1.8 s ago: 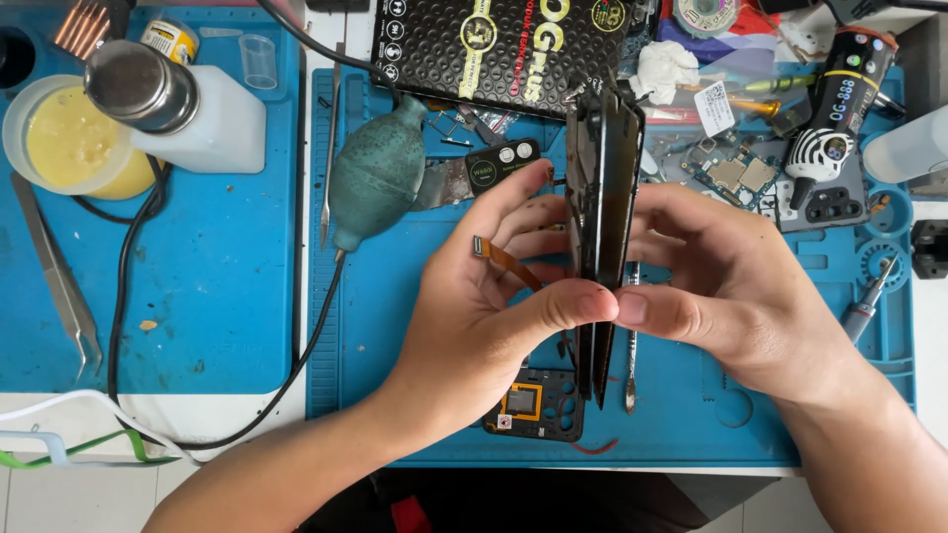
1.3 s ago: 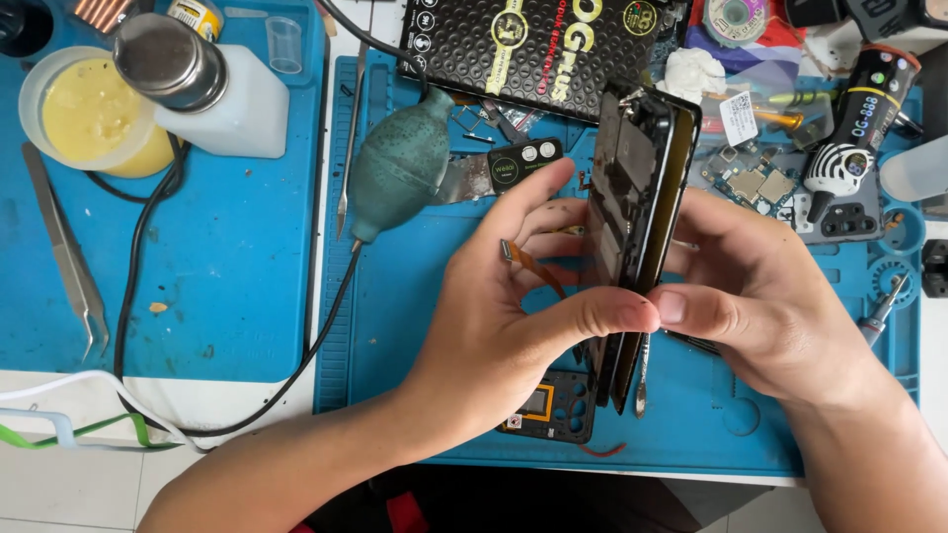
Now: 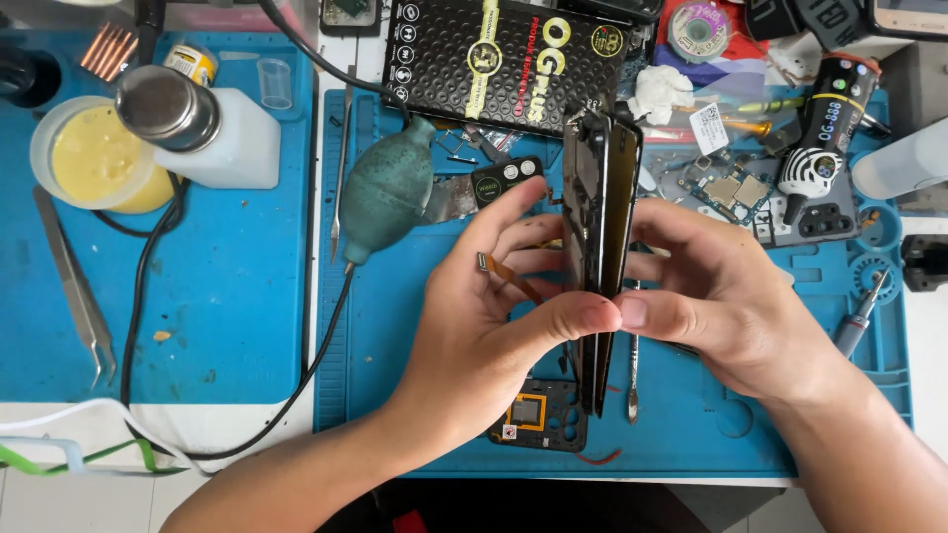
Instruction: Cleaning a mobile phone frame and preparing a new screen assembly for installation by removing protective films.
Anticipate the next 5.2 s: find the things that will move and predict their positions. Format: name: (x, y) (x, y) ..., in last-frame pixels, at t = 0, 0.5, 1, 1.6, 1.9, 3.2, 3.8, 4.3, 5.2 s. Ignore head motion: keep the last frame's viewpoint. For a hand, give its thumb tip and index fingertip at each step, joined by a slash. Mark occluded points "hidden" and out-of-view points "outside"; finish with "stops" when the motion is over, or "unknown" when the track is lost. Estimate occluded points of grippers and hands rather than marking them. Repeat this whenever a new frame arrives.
black OG Plus phone screen and frame assembly: (600, 255) (605, 256) (599, 258) (591, 264) (587, 267) (584, 256) (584, 259) (588, 258) (593, 279)
left hand: (598, 311)/(540, 184) (598, 309)/(544, 184) (596, 309)/(546, 187) (595, 309)/(546, 193) (588, 304)/(546, 196) (526, 239)/(572, 239) (528, 241)/(573, 242) (521, 240)/(568, 246) (527, 252)/(551, 216)
right hand: (619, 307)/(579, 238) (624, 308)/(583, 235) (617, 302)/(578, 232) (610, 306)/(577, 229) (609, 303)/(574, 225) (636, 248)/(623, 222) (642, 257)/(627, 227) (645, 263)/(641, 242) (654, 290)/(663, 254)

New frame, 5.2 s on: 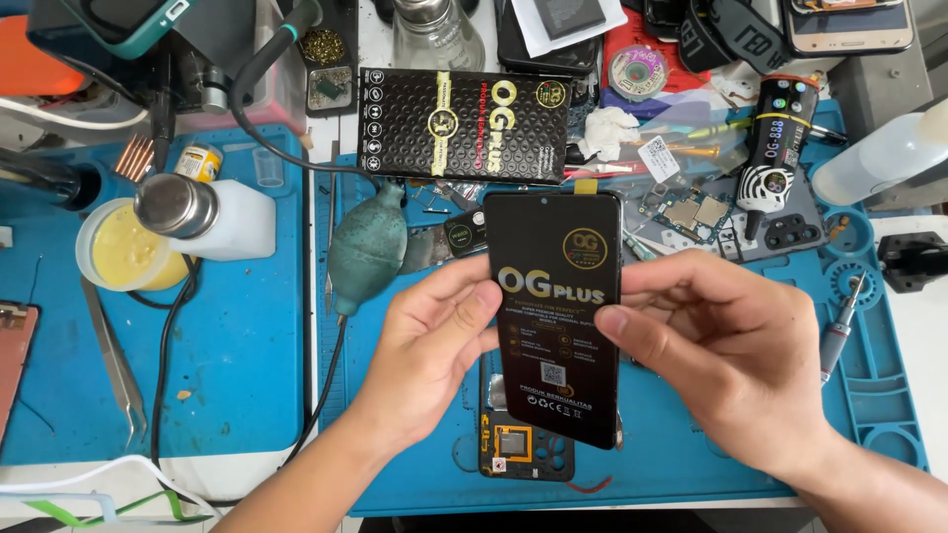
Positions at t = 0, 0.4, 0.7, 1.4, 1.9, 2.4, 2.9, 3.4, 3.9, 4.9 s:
black OG Plus phone screen and frame assembly: (555, 315) (550, 323) (544, 331) (534, 354) (534, 359) (543, 376) (534, 376) (527, 377) (496, 319) (497, 328)
left hand: (491, 295)/(516, 259) (489, 298)/(503, 286) (486, 298)/(509, 299) (539, 348)/(539, 266) (543, 354)/(542, 274) (553, 370)/(565, 294) (544, 355)/(560, 294) (536, 355)/(563, 300) (490, 297)/(499, 245) (491, 309)/(504, 254)
right hand: (611, 321)/(615, 287) (605, 323)/(615, 307) (596, 328)/(608, 317) (612, 320)/(594, 305) (604, 297)/(590, 328) (695, 221)/(637, 293) (647, 262)/(673, 237) (630, 270)/(643, 271) (561, 404)/(606, 421) (539, 393)/(570, 458)

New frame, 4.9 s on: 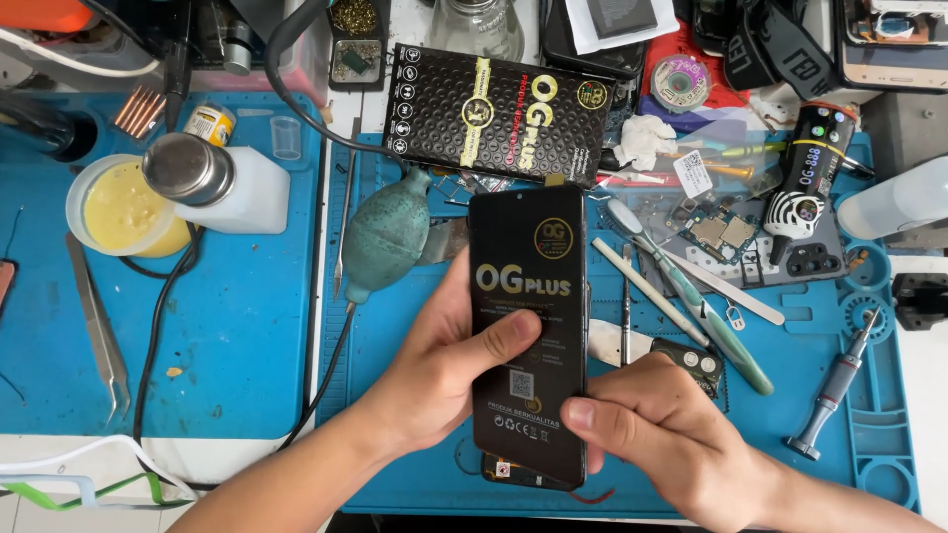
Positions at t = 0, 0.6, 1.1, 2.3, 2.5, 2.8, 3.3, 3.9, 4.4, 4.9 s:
black OG Plus phone screen and frame assembly: (529, 333) (541, 345) (522, 319) (493, 282) (500, 286) (534, 325) (547, 350) (536, 324) (502, 298) (508, 330)
left hand: (530, 315)/(537, 256) (542, 322)/(560, 261) (522, 314)/(527, 230) (492, 271)/(486, 218) (504, 282)/(488, 214) (545, 327)/(528, 242) (549, 331)/(564, 265) (555, 329)/(534, 252) (491, 278)/(486, 217) (494, 280)/(515, 262)
right hand: (571, 405)/(592, 473) (621, 332)/(609, 472) (651, 323)/(669, 377) (572, 391)/(547, 320) (570, 369)/(552, 333) (596, 325)/(612, 386) (674, 267)/(664, 240) (606, 328)/(609, 327) (705, 281)/(717, 349) (593, 432)/(581, 414)

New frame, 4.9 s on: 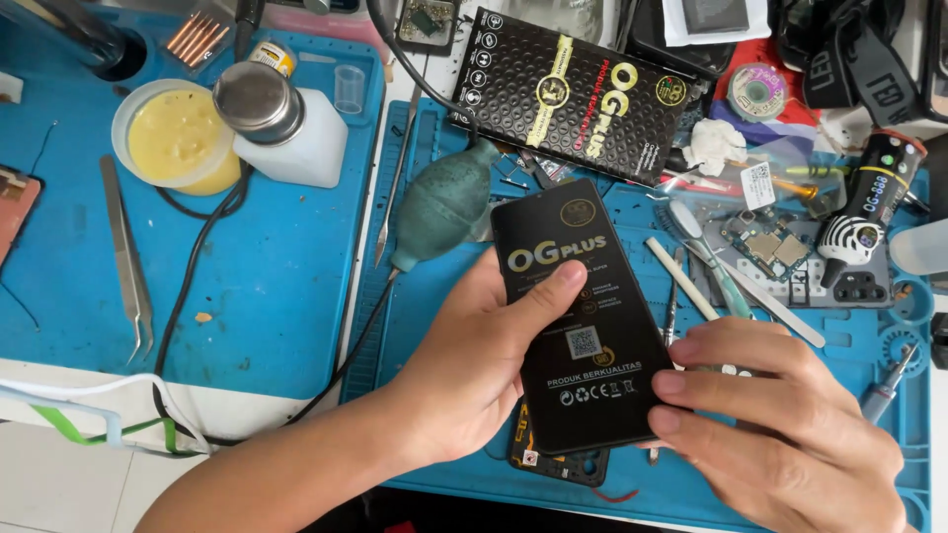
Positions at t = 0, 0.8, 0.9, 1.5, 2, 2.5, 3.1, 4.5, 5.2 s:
black OG Plus phone screen and frame assembly: (579, 318) (578, 289) (572, 291) (593, 248) (594, 265) (571, 284) (590, 298) (652, 357) (644, 347)
left hand: (573, 265)/(584, 251) (583, 300)/(575, 235) (587, 303)/(573, 237) (606, 318)/(564, 223) (621, 348)/(536, 242) (611, 377)/(600, 214) (620, 381)/(613, 236) (637, 416)/(649, 336) (626, 368)/(643, 341)
right hand: (664, 432)/(656, 412) (652, 400)/(654, 377) (612, 430)/(648, 374) (660, 409)/(645, 381) (701, 417)/(704, 395) (724, 398)/(748, 373) (753, 396)/(737, 381) (755, 358)/(829, 245) (762, 316)/(749, 283)

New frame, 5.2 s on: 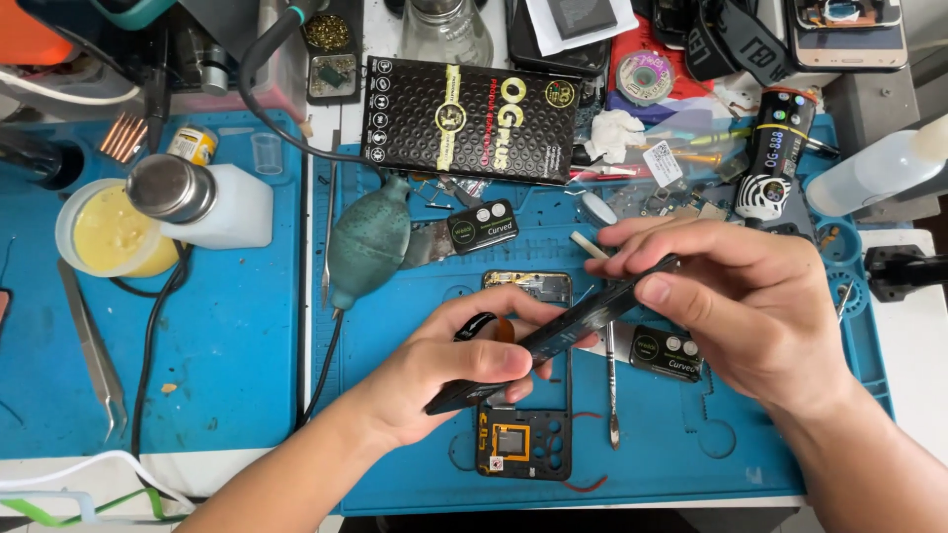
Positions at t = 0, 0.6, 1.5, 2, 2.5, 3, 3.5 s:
black OG Plus phone screen and frame assembly: (551, 338) (543, 344) (548, 365) (547, 357) (537, 357) (538, 352) (536, 346)
left hand: (527, 362)/(559, 331) (522, 348)/(544, 340) (533, 355)/(551, 361) (530, 348)/(537, 350) (531, 350)/(546, 350) (529, 368)/(553, 353) (523, 363)/(551, 338)
right hand: (651, 289)/(635, 260) (644, 286)/(628, 265) (609, 345)/(666, 336) (689, 226)/(685, 211) (619, 326)/(619, 310) (647, 293)/(642, 309) (852, 193)/(826, 283)

